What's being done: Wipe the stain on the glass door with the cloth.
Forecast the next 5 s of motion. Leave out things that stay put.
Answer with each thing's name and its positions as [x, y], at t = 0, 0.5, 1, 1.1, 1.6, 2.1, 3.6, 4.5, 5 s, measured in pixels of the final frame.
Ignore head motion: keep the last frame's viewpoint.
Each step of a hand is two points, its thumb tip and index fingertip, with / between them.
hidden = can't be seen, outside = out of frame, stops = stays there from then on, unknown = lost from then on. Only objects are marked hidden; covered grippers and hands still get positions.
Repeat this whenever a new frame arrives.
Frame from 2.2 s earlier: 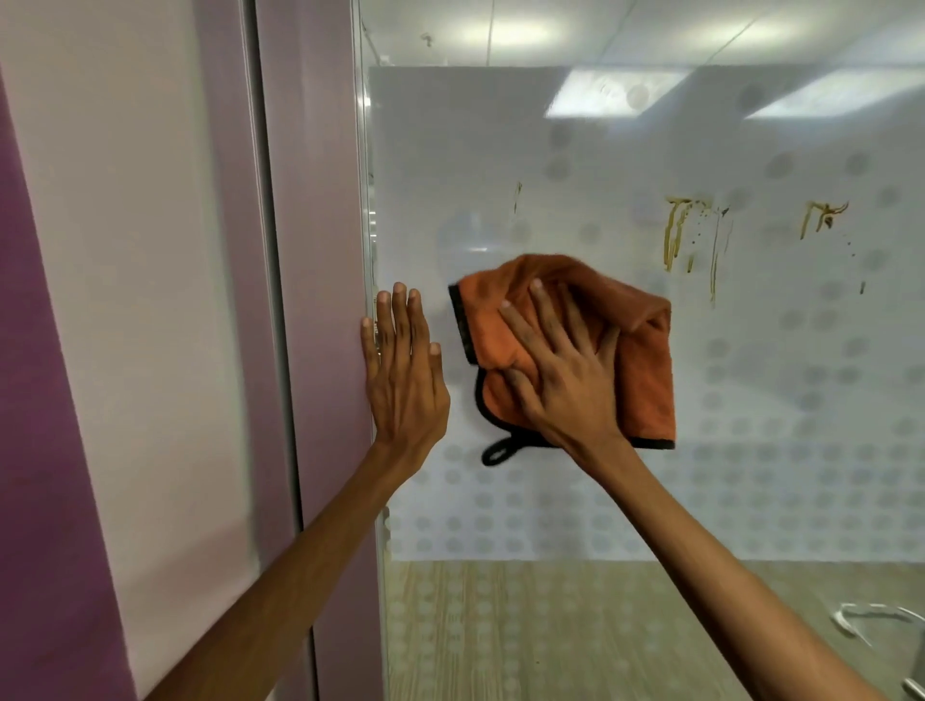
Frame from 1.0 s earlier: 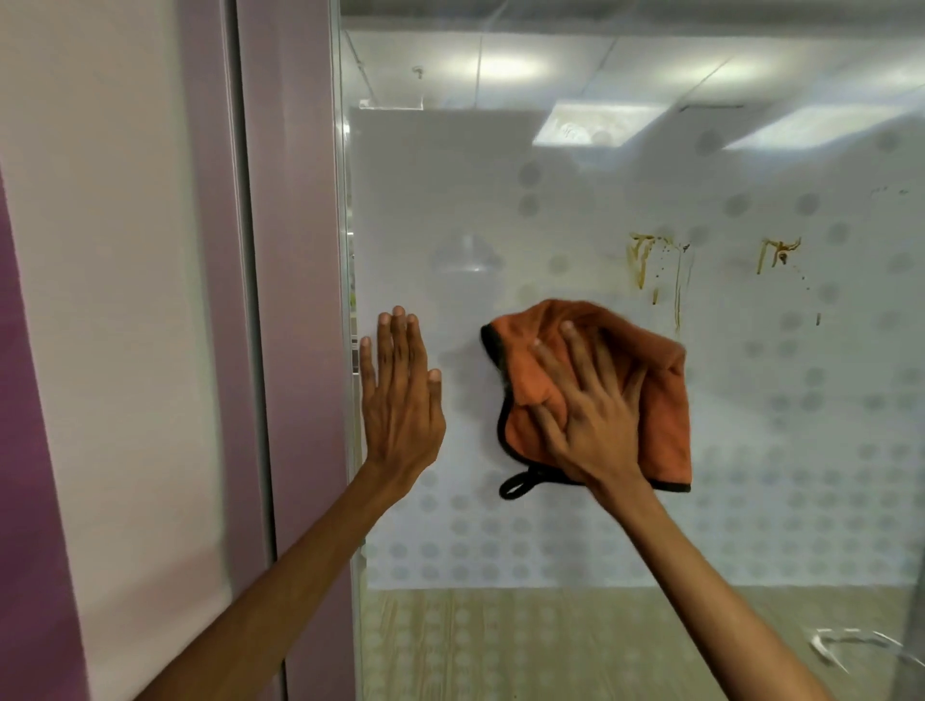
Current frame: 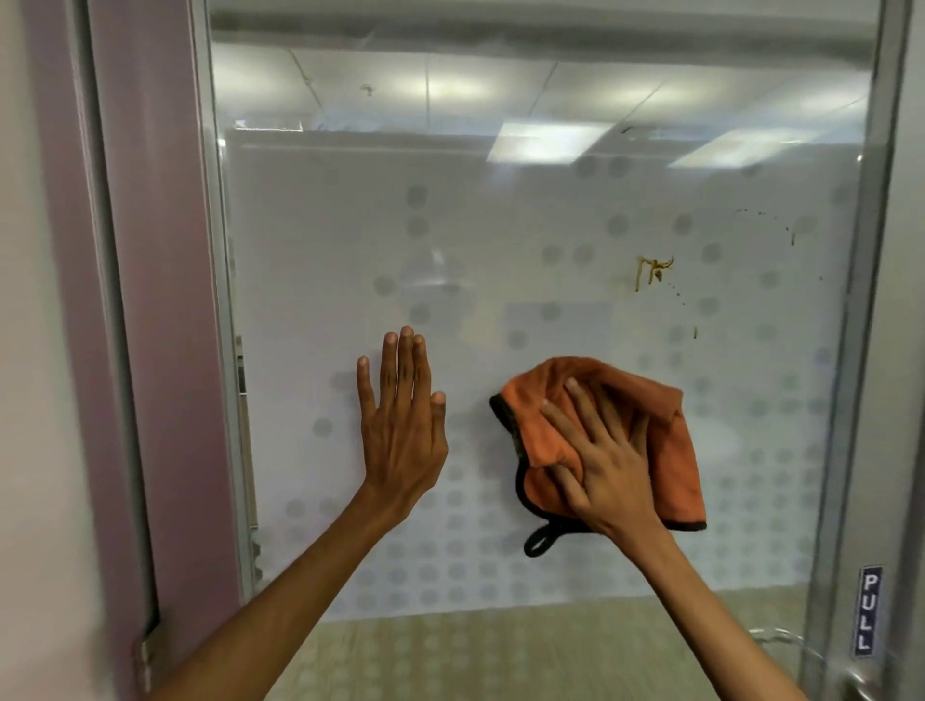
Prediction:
orange cloth with black trim: [603, 444] [656, 301] [695, 387] [725, 369] [702, 262] [824, 285] [528, 225] [391, 365] [432, 466]
left hand: [430, 388]/[409, 337] [496, 327]/[475, 276] [536, 337]/[518, 284] [540, 333]/[521, 282] [555, 322]/[540, 273] [557, 326]/[538, 277] [325, 307]/[299, 254] [245, 365]/[232, 314] [278, 416]/[251, 368]
right hand: [549, 451]/[546, 395] [600, 294]/[611, 241] [640, 388]/[642, 335] [674, 363]/[679, 310] [636, 265]/[653, 204] [770, 265]/[810, 220] [449, 214]/[488, 154] [328, 372]/[334, 309] [379, 484]/[366, 428]

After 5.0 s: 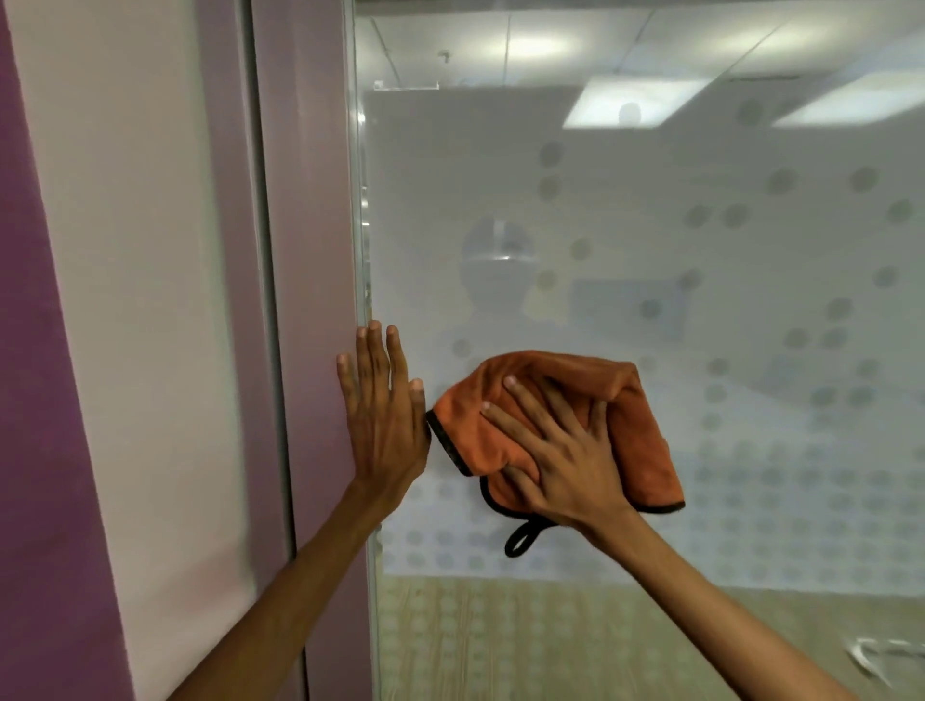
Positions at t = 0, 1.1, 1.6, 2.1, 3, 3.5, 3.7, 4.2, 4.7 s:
orange cloth with black trim: [556, 437] hidden hidden hidden [600, 370] [666, 466] [744, 569] outside hidden

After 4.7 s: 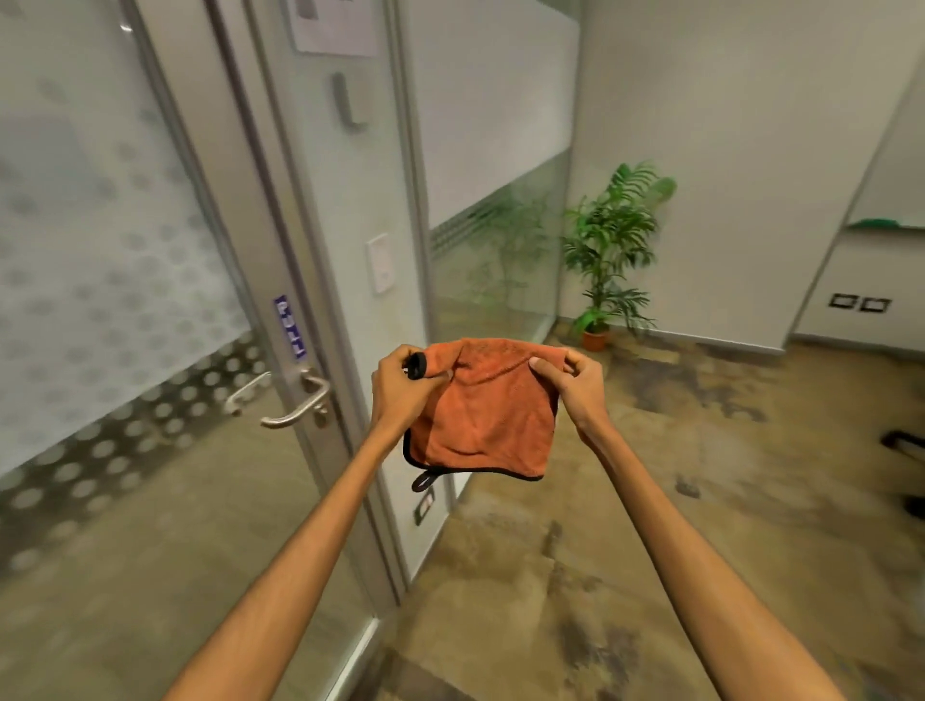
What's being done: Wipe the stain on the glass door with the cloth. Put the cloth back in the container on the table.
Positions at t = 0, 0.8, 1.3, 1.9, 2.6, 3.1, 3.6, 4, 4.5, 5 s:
orange cloth with black trim: [484, 408] [804, 415] outside outside outside outside outside outside outside outside
left hand: [449, 377]/[429, 373] [750, 385]/[761, 369] [879, 367]/[904, 357] outside outside outside outside outside outside outside
right hand: [531, 365]/[534, 361] [866, 407]/[876, 406] outside outside outside outside outside outside outside outside

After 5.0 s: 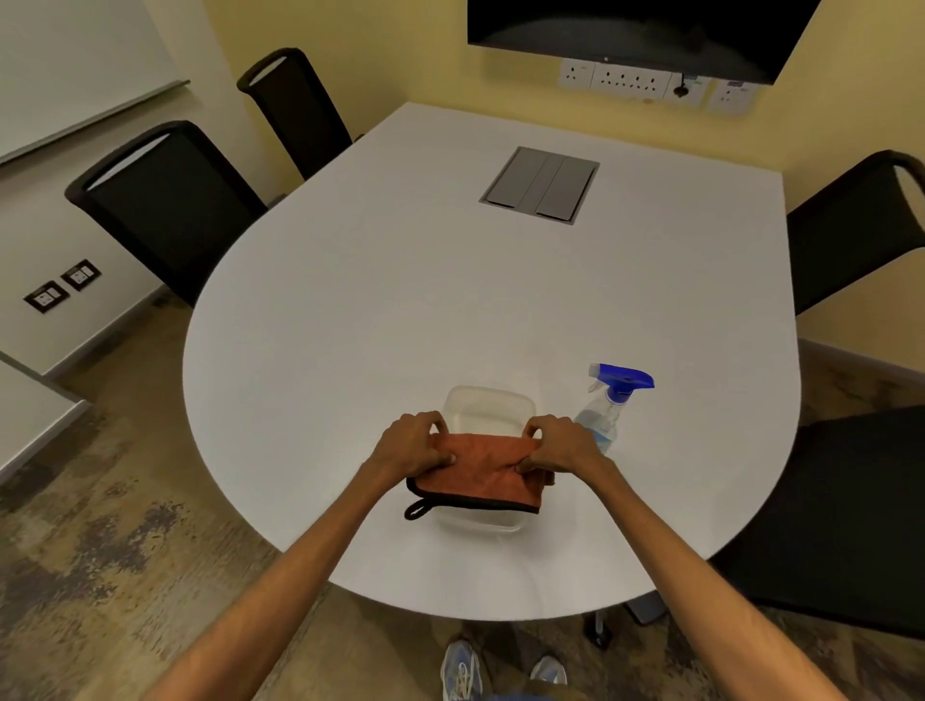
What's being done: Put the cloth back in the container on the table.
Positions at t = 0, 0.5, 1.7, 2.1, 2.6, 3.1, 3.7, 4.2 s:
orange cloth with black trim: [481, 471] [477, 478] [482, 497] stops
clear spray bottle with blue nozzle: [603, 413] [603, 413] [603, 413] [603, 413] [603, 413] [599, 414] [536, 362] [491, 414]
left hand: [455, 459]/[442, 434] [453, 454]/[449, 443] [472, 472]/[462, 455] [479, 448]/[489, 431] [590, 426]/[580, 393] [602, 414]/[592, 396] [540, 364]/[524, 345] [492, 416]/[481, 395]
right hand: [512, 466]/[527, 439] [508, 463]/[520, 465] [507, 487]/[510, 485] [512, 462]/[528, 444] [597, 404]/[652, 400] [603, 403]/[628, 392] [537, 342]/[559, 325] [486, 402]/[505, 384]

